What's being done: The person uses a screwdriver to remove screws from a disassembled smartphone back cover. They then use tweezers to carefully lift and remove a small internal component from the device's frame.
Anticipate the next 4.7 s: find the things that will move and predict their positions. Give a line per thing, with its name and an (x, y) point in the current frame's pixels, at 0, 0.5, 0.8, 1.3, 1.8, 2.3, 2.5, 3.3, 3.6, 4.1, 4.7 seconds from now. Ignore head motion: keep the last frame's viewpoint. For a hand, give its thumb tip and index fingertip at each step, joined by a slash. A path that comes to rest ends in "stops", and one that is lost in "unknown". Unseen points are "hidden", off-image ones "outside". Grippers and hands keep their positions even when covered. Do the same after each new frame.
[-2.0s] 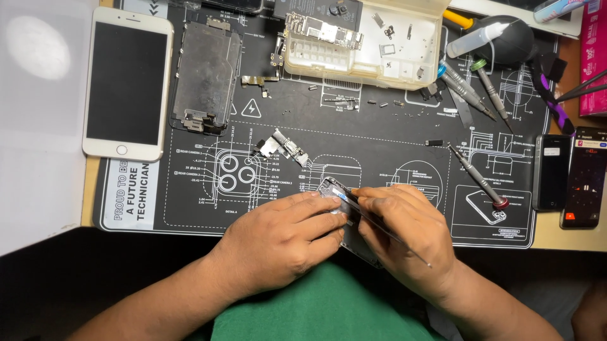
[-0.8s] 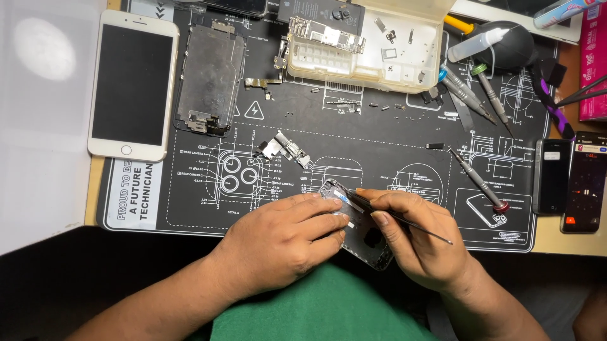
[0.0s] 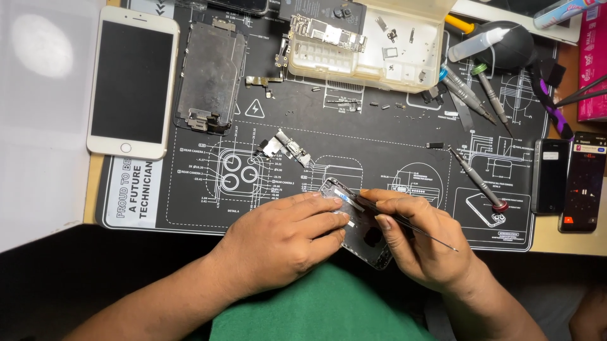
dark metal tweezers: (400, 221) (399, 220) (398, 219) (390, 226) (379, 235) (394, 220) (381, 233) (396, 225) (394, 222) (388, 227) (372, 244)
right hand: (382, 222)/(382, 206) (383, 220)/(383, 206) (381, 221)/(383, 207) (373, 223)/(371, 213) (367, 228)/(365, 216) (376, 221)/(368, 208) (368, 224)/(368, 213) (377, 224)/(376, 209) (374, 222)/(375, 205) (371, 222)/(369, 212) (357, 228)/(359, 216)

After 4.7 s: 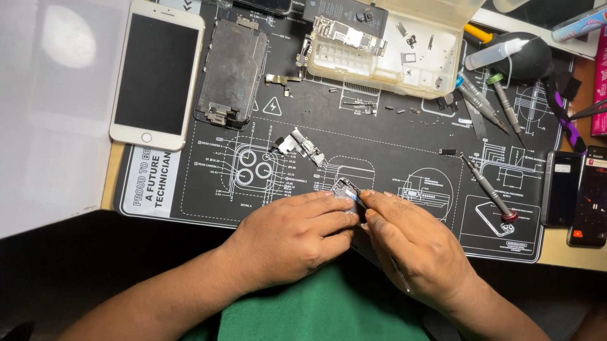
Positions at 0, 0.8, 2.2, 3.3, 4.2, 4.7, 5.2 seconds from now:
silver phone back cover: (360, 224) (369, 225) (379, 185) stops
dark metal tweezers: (383, 244) (490, 243) (456, 223) (439, 209) (421, 220) (425, 235) (422, 247)
left hand: (344, 235)/(347, 235) (340, 228)/(331, 245) (351, 226)/(362, 205) (349, 226)/(358, 211) stops
right hand: (369, 228)/(371, 216) (464, 231)/(459, 215) (416, 224)/(425, 202) (401, 214)/(410, 207) (389, 225)/(393, 208) (388, 226)/(392, 213) (387, 233)/(388, 221)

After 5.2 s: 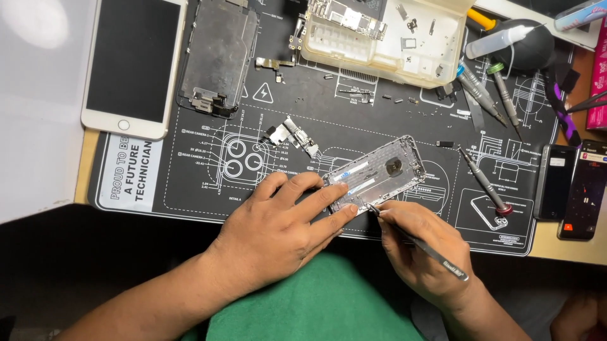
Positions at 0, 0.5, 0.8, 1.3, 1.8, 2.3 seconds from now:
dark metal tweezers: (419, 243) (443, 193) (440, 194) (434, 198) (424, 246) (450, 212)
right hand: (383, 228)/(385, 216) (404, 204)/(401, 192) (400, 203)/(398, 194) (395, 207)/(392, 196) (386, 224)/(387, 216) (404, 210)/(401, 197)

